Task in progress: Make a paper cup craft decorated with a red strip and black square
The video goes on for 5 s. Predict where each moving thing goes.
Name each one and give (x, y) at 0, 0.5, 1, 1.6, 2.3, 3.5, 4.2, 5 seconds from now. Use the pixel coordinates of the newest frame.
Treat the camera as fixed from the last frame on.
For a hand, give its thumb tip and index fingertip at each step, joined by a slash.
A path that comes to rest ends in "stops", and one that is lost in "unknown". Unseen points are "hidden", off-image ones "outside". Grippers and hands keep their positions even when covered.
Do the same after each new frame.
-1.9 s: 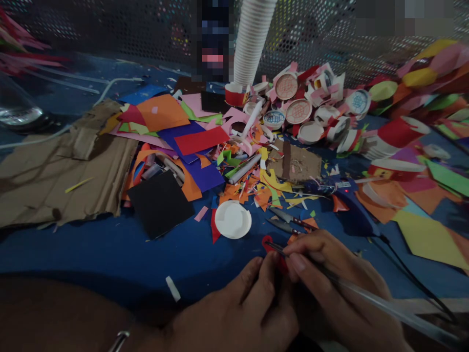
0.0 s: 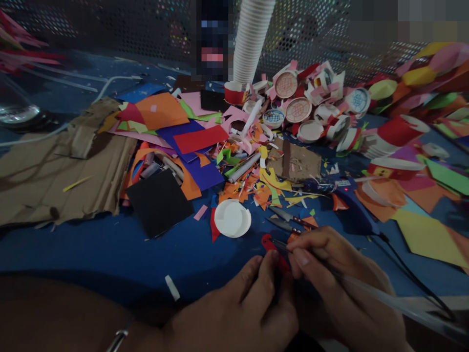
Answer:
clear ballpoint pen: (363, 287) (362, 287) (361, 286) (365, 286) (367, 294) (381, 302) (364, 294) (373, 217)
left hand: (277, 312)/(291, 284) (277, 316)/(291, 283) (279, 316)/(293, 287) (277, 312)/(291, 287) (278, 314)/(292, 287) (277, 339)/(290, 301) (270, 342)/(297, 305) (270, 298)/(304, 321)
right hand: (298, 246)/(293, 253) (299, 246)/(294, 252) (299, 248)/(295, 256) (301, 245)/(296, 255) (300, 255)/(292, 262) (310, 247)/(307, 241) (318, 252)/(311, 245) (349, 206)/(348, 192)

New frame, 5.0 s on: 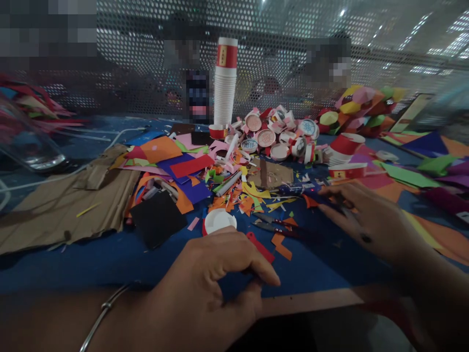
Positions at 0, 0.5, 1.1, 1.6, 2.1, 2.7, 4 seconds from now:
clear ballpoint pen: (344, 212) (330, 193) hidden hidden hidden hidden hidden
left hand: (253, 281)/(277, 289) (243, 302)/(271, 324) (250, 222)/(256, 212) (254, 222)/(255, 207) (264, 237)/(268, 195) (245, 189)/(240, 189) (196, 199)/(195, 183)
right hand: (322, 206)/(320, 195) (310, 188)/(311, 182) (314, 203)/(296, 198) (274, 236)/(268, 230) (276, 218)/(268, 227) (269, 182)/(276, 194) (271, 190)/(272, 196)

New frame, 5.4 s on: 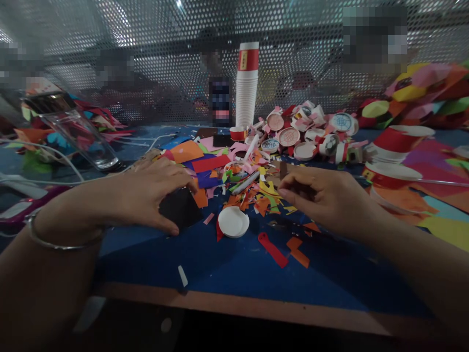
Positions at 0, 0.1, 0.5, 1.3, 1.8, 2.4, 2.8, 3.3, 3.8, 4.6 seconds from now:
black paper square: (180, 207) (180, 212) (184, 210) hidden hidden hidden hidden hidden (164, 173) (164, 173)
left hand: (179, 223)/(197, 190) (168, 221)/(200, 204) (176, 213)/(203, 203) (194, 177)/(188, 177) (195, 189)/(198, 186) (187, 171)/(194, 168) (193, 176)/(204, 166) (192, 178)/(205, 160) (209, 192)/(218, 196) (233, 236)/(238, 210)
right hand: (283, 191)/(286, 198) (283, 191)/(286, 197) (283, 192)/(286, 198) (281, 195)/(284, 203) (280, 195)/(282, 201) (279, 196)/(279, 203) stops

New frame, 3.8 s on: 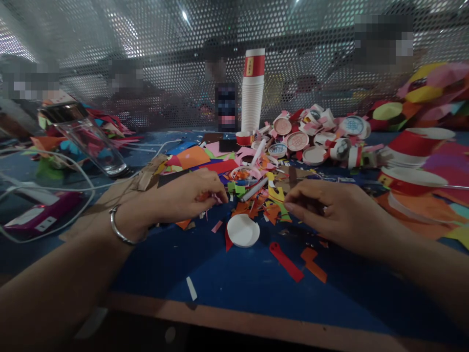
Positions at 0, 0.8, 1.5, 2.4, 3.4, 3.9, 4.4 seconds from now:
black paper square: (170, 178) (170, 178) (170, 178) (170, 178) (171, 174) (189, 161) (219, 189)
white paper cup base: (243, 231) (244, 233) (263, 238) stops
left hand: (217, 198)/(226, 202) (244, 246)/(247, 218) (224, 214)/(231, 217) (219, 214)/(218, 214) (180, 185)/(172, 169) (196, 152)/(190, 161) (227, 189)/(222, 187)
right hand: (287, 204)/(290, 211) (288, 204)/(290, 210) (287, 206)/(290, 212) (288, 206)/(289, 212) (315, 180)/(317, 186) (338, 169)/(348, 177) (306, 231)/(327, 232)

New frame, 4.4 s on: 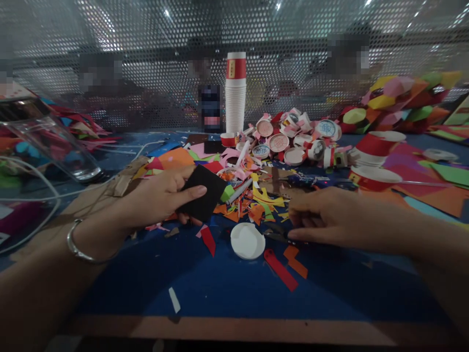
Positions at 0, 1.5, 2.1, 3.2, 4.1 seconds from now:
black paper square: (202, 194) (220, 196) (227, 203) (232, 211) (236, 220)
thread snips: (287, 235) (269, 191) (258, 198) (260, 202) (260, 202)
left hand: (211, 193)/(207, 191) (230, 189)/(234, 191) (238, 199)/(238, 208) (246, 206)/(242, 216) (253, 217)/(244, 227)
right hand: (288, 231)/(307, 231) (267, 182)/(277, 202) (254, 195)/(268, 216) (255, 203)/(263, 217) (252, 212)/(261, 220)

